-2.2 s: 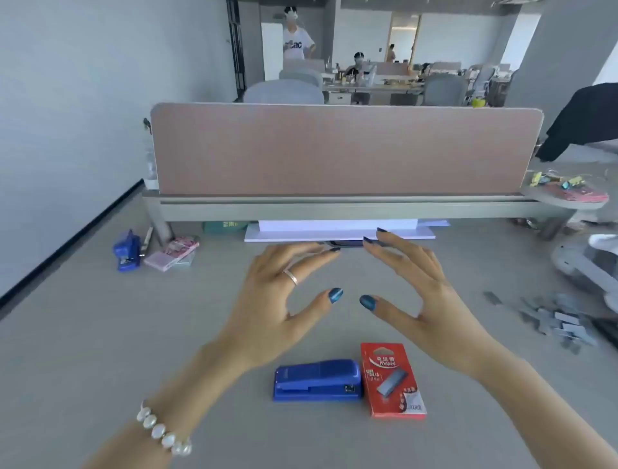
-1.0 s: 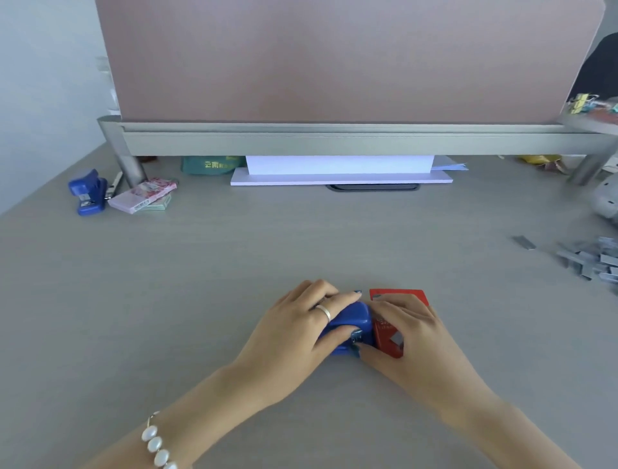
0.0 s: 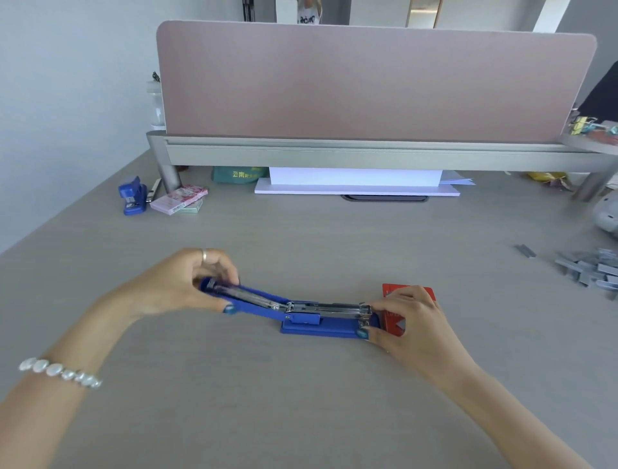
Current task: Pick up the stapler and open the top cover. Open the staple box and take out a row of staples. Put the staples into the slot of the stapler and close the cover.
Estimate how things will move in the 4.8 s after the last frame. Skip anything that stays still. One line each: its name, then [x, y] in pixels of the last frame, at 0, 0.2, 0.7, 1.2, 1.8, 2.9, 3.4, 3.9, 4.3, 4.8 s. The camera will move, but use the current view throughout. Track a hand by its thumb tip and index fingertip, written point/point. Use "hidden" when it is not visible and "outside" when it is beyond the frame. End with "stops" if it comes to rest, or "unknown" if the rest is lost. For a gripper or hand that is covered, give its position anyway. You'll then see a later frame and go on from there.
red staple box: [406, 308] [406, 308] [405, 313] [414, 291] [401, 293] [397, 288] [404, 296] [424, 304] [439, 320] [444, 314]
silver strip of staples: hidden hidden hidden hidden hidden [432, 278] [445, 272] [463, 268] [454, 269] [363, 290]
left hand: [241, 322]/[238, 289] [239, 328]/[251, 291] [384, 323]/[386, 290] [419, 341]/[400, 255] [417, 329]/[400, 264] [416, 321]/[395, 254] [434, 331]/[418, 254] [446, 338]/[434, 276] [458, 349]/[419, 281] [324, 287]/[328, 269]
right hand: [360, 326]/[357, 307] [360, 326]/[357, 305] [373, 334]/[385, 277] [416, 288]/[403, 277] [445, 292]/[416, 295] [449, 275]/[461, 278] [467, 279]/[463, 283] [447, 269]/[463, 263] [443, 275]/[449, 264] [365, 293]/[362, 291]

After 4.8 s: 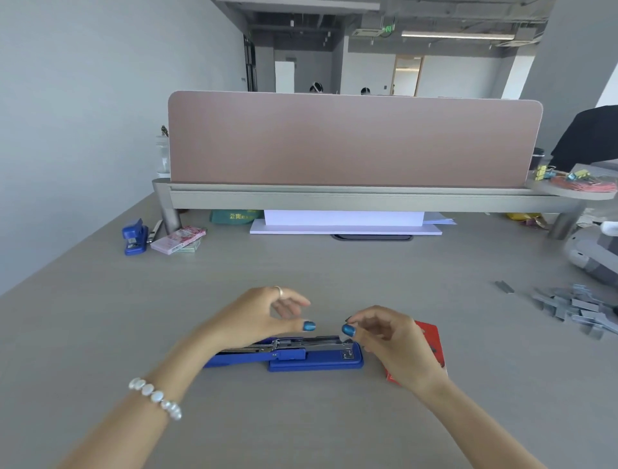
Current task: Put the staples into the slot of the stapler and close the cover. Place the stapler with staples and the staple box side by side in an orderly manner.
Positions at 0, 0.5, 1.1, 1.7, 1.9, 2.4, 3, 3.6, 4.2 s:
blue stapler: [287, 354] [284, 354] [286, 353] [289, 350] [288, 350] [292, 349] [322, 347] stops
red staple box: [425, 348] [425, 348] [425, 348] [425, 348] [425, 348] [425, 348] [425, 348] [421, 363] [390, 354]
silver strip of staples: [348, 326] [339, 338] [339, 339] [337, 338] [336, 339] [330, 339] hidden hidden hidden
left hand: [310, 323]/[315, 306] [247, 374]/[256, 346] [244, 365]/[253, 342] [253, 339]/[267, 302] [253, 337]/[268, 299] [268, 322]/[282, 265] [337, 339]/[344, 315] [335, 339]/[345, 319] [332, 342]/[344, 320]
right hand: [349, 329]/[346, 326] [347, 335]/[341, 330] [348, 333]/[343, 330] [345, 335]/[341, 328] [344, 339]/[340, 329] [368, 331]/[347, 313] [381, 324]/[360, 306] [395, 314]/[394, 308] [384, 394]/[366, 337]

